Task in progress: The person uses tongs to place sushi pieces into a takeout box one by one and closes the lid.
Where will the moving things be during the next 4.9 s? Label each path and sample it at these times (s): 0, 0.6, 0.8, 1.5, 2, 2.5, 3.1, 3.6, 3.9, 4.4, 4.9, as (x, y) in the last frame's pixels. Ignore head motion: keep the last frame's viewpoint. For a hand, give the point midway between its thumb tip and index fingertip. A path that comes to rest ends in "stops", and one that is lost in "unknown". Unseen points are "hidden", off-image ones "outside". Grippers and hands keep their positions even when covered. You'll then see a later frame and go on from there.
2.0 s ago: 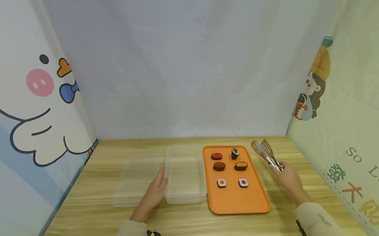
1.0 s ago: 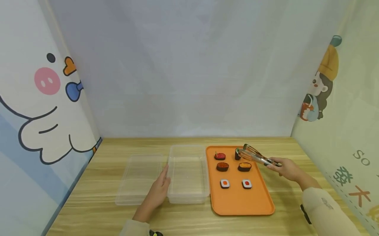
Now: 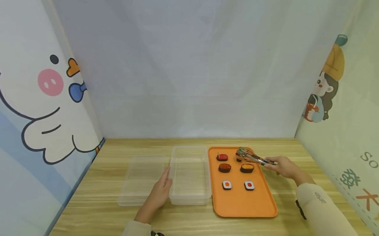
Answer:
metal tongs: (255, 158) (251, 150) (246, 148) (216, 148) (201, 151) (193, 154) (191, 156) (193, 154) (203, 148) (227, 147) (238, 151)
green-topped cone sushi roll: (240, 155) (234, 146) (229, 144) (200, 146) (185, 149) (179, 152) (179, 155) (180, 158) stops
right hand: (257, 159) (253, 151) (249, 149) (222, 149) (207, 151) (199, 154) (197, 157) (199, 154) (208, 150) (231, 147) (241, 151)

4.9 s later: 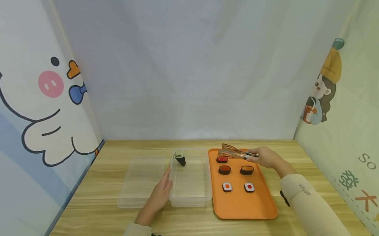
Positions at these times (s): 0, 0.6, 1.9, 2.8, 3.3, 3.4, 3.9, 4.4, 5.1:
metal tongs: (238, 153) (237, 156) (236, 152) (215, 151) (211, 153) (211, 153) (211, 151) (215, 150) (232, 153)
small red-topped sushi: (222, 159) (222, 159) (219, 151) (198, 152) (196, 154) (196, 154) (197, 164) stops
right hand: (241, 153) (240, 156) (239, 151) (220, 149) (217, 151) (216, 150) (216, 150) (220, 148) (236, 153)

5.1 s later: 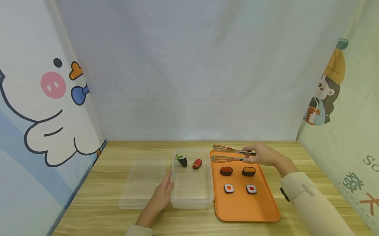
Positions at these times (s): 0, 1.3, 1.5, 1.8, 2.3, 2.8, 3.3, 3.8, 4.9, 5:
metal tongs: (233, 154) (241, 169) (241, 169) (242, 166) (240, 157) (225, 155) (210, 158) (202, 161) (200, 162) (203, 160)
red roe gunkan sushi: (226, 171) (226, 171) (226, 171) (225, 168) (221, 159) (207, 158) (194, 160) (187, 164) (183, 171) (183, 171)
right hand: (237, 153) (244, 168) (245, 168) (245, 165) (243, 157) (231, 154) (216, 156) (209, 159) stops

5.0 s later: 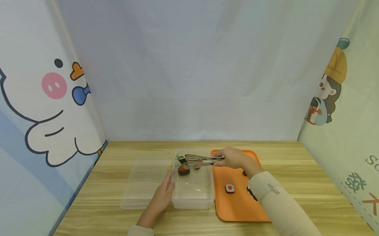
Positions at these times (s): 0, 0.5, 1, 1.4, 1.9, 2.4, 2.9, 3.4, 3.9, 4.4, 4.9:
metal tongs: (203, 160) (216, 158) (235, 158) (249, 161) (262, 166) (265, 170) (261, 168) (249, 160) (233, 156) (217, 159) (212, 162)
orange-topped gunkan sushi: (245, 173) (245, 173) (245, 173) (245, 173) (245, 173) (248, 172) (243, 169) (231, 162) (214, 159) (200, 164) (198, 167)
right hand: (210, 158) (221, 157) (239, 159) (252, 162) (264, 168) (267, 172) (263, 169) (252, 161) (237, 158) (222, 158) (217, 160)

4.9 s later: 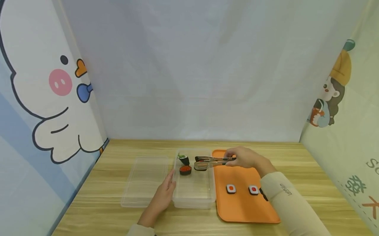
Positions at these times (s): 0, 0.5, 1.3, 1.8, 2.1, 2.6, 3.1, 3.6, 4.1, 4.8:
metal tongs: (215, 161) (216, 161) (222, 158) (236, 161) (242, 165) (250, 180) (250, 185) (250, 184) (249, 175) (222, 172)
square maki with orange center: (231, 189) (231, 189) (231, 189) (231, 189) (231, 189) (231, 189) (231, 189) (231, 186) (227, 175) (202, 174)
right hand: (220, 159) (221, 159) (226, 157) (240, 162) (245, 166) (253, 180) (253, 184) (253, 184) (253, 175) (229, 172)

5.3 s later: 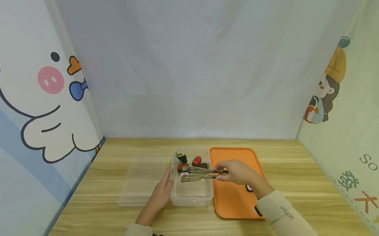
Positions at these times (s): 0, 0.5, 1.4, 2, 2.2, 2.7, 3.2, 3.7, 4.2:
metal tongs: (205, 173) (201, 174) (205, 174) (228, 172) (239, 172) (260, 178) (268, 183) (270, 186) (268, 182)
right hand: (212, 173) (208, 173) (212, 173) (233, 172) (242, 172) (261, 178) (269, 184) (271, 187) (269, 183)

